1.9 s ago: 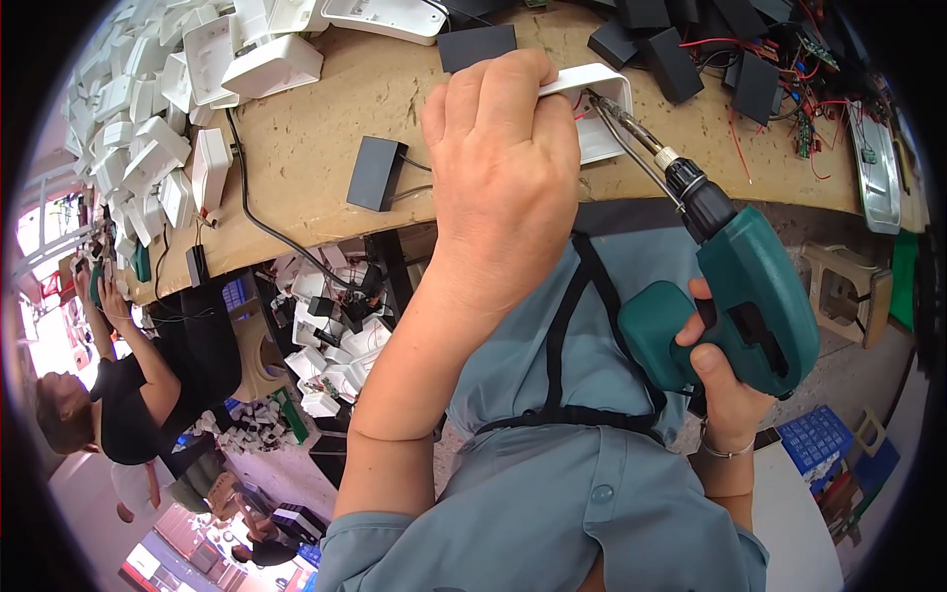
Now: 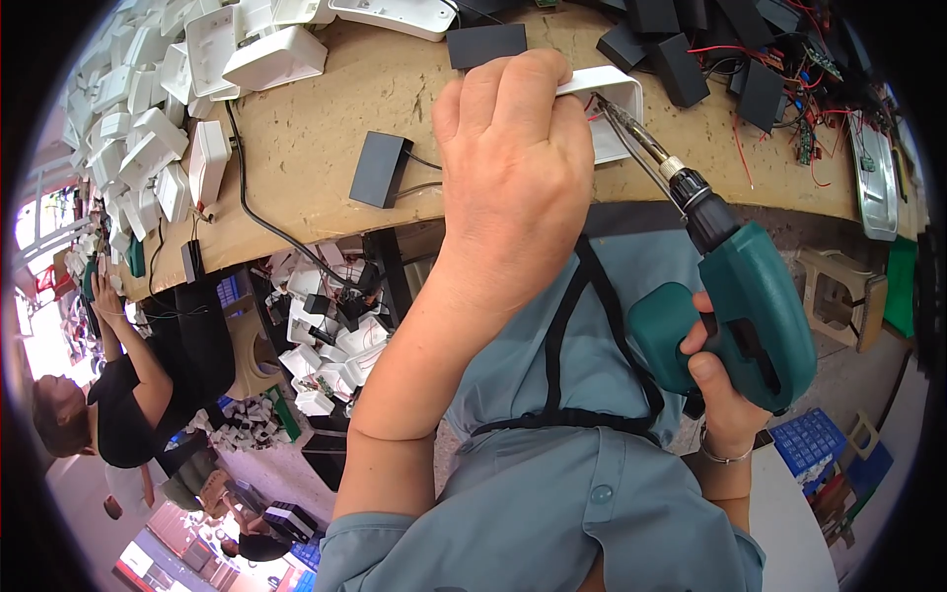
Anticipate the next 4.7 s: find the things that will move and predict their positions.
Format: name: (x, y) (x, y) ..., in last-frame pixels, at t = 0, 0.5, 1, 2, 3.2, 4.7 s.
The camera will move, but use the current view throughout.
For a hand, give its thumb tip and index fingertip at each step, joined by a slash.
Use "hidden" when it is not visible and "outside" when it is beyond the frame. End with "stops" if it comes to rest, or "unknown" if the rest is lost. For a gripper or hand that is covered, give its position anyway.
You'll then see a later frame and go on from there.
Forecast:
green soldering gun: (744, 299) (744, 297) (746, 303) (791, 295) (809, 237) (742, 299)
white plastic housing: (595, 114) (594, 114) (594, 115) (581, 117) (573, 114) (595, 116)
left hand: (566, 136)/(559, 120) (567, 135)/(560, 119) (566, 136)/(559, 120) (577, 154)/(587, 119) (568, 165)/(573, 160) (570, 145)/(560, 140)
right hand: (686, 361)/(722, 284) (686, 356)/(721, 280) (691, 361)/(724, 285) (755, 374)/(754, 262) (779, 323)/(743, 197) (695, 356)/(714, 294)

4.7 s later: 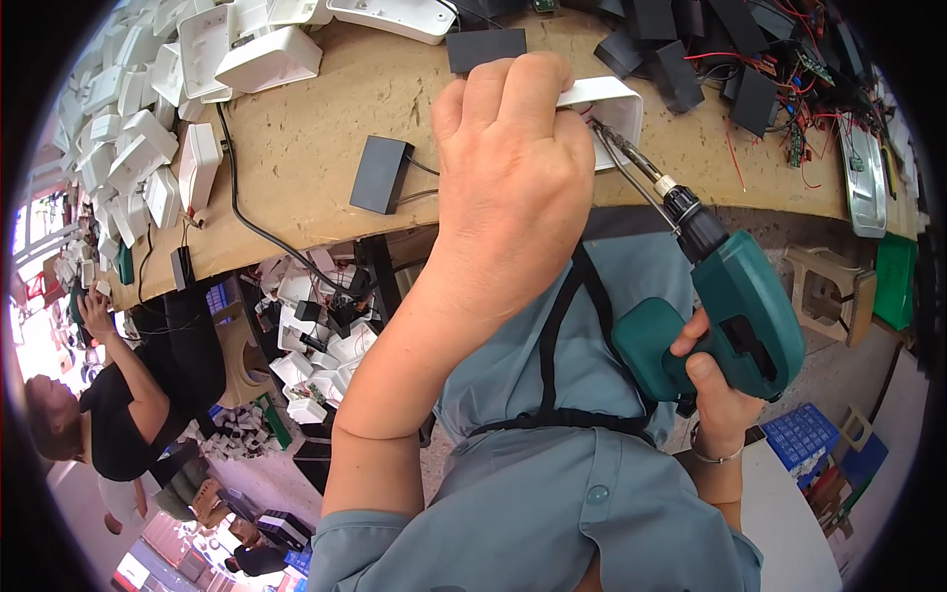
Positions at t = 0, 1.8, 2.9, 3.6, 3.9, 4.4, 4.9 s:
green soldering gun: (735, 300) (791, 341) (796, 325) (799, 316) (801, 325) (803, 329) (808, 320)
white plastic housing: (592, 121) (575, 98) hidden hidden hidden hidden hidden
white plastic housing: (207, 52) (207, 52) (207, 52) outside (601, 124) stops
black battery box with wires: (487, 49) (487, 49) (487, 49) (487, 49) (487, 49) (487, 49) (490, 75)
left hand: (567, 150)/(556, 145) (569, 156)/(558, 73) (186, 112)/(156, 87) outside (599, 117)/(588, 71) outside outside
right hand: (690, 357)/(707, 296) (747, 389)/(779, 297) (753, 368)/(784, 285) (762, 360)/(785, 282) (766, 367)/(789, 290) (765, 370)/(788, 294) (773, 359)/(796, 281)

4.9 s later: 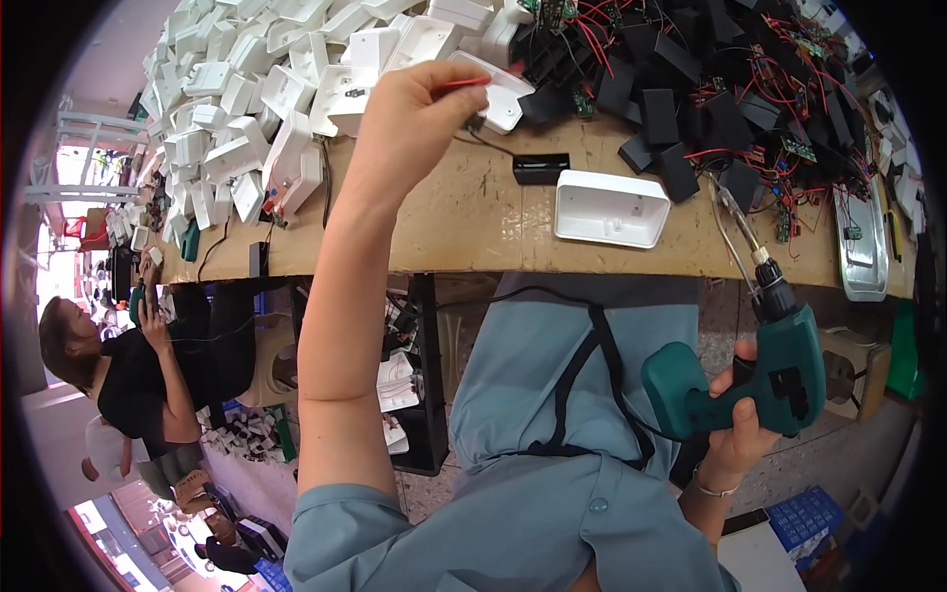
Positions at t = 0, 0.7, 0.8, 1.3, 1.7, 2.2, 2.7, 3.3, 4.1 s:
green soldering gun: (781, 367) (722, 233) (721, 227) (769, 272) (775, 394) (719, 397) (714, 368) (712, 361) (715, 358)
black battery box with wires: (542, 167) (469, 208) (477, 217) (481, 218) (475, 217) stops
left hand: (479, 92)/(481, 78) (579, 240)/(590, 230) (604, 254)/(611, 247) (617, 258)/(623, 249) (610, 256)/(613, 247) (608, 213)/(604, 205) stops
right hand: (745, 397)/(774, 336) (725, 273)/(701, 206) (723, 266)/(697, 198) (753, 329)/(740, 247) (731, 447)/(748, 364) (669, 435)/(700, 374) (658, 407)/(690, 354) (659, 399)/(689, 352) (660, 402)/(698, 348)

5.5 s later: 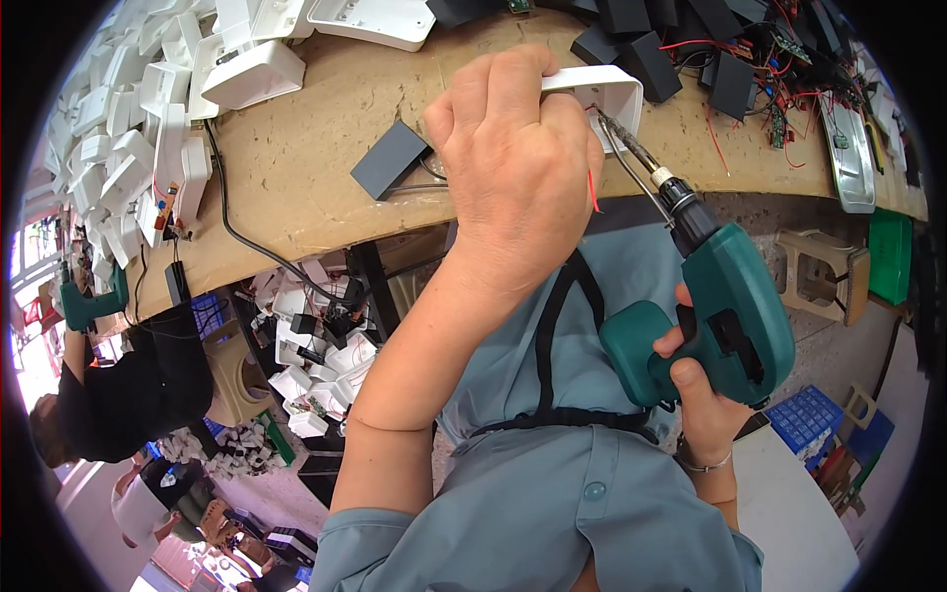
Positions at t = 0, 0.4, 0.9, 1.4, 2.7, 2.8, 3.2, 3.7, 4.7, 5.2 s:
green soldering gun: (729, 300) (752, 330) (772, 320) (775, 320) (816, 238) (805, 216) (742, 178) (804, 191) (720, 319) (720, 298)
white plastic housing: (587, 108) (584, 107) (577, 113) (560, 108) (569, 111) (570, 111) (563, 110) (566, 112) (580, 110) (583, 108)
left hand: (569, 121)/(569, 115) (574, 128)/(559, 125) (568, 188)/(590, 153) (587, 190)/(611, 162) (596, 187)/(600, 171) (600, 200)/(606, 184) (609, 224)/(610, 207) (596, 212)/(602, 194) (572, 113)/(563, 112) (574, 115)/(566, 113)
right hand: (673, 363)/(706, 284) (692, 388)/(727, 298) (722, 378)/(755, 284) (716, 380)/(739, 292) (705, 292)/(769, 201) (692, 268)/(742, 191) (674, 227)/(727, 180) (684, 251)/(734, 174) (668, 353)/(695, 298) (665, 338)/(679, 306)

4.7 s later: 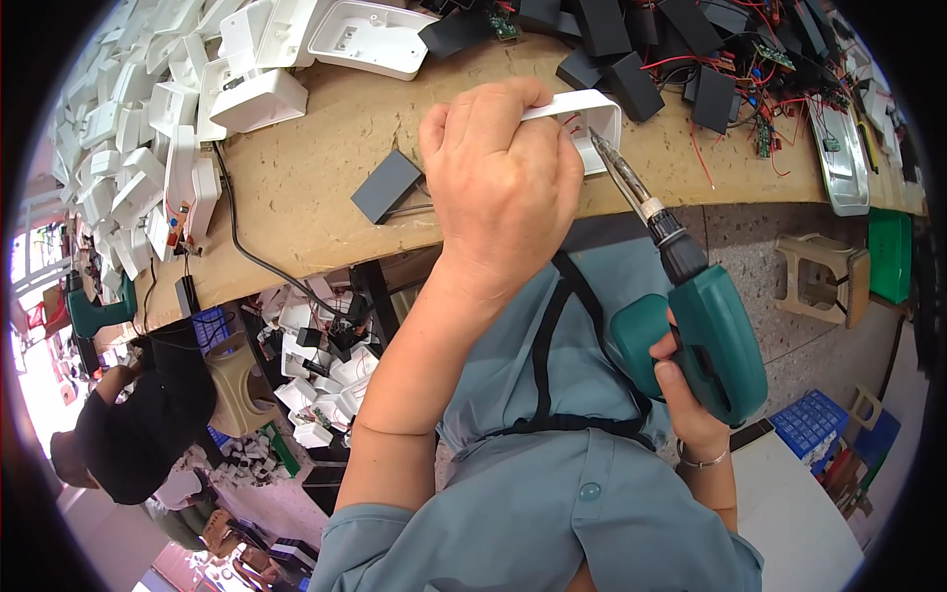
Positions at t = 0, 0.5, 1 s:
green soldering gun: (707, 329) (707, 308) (704, 302)

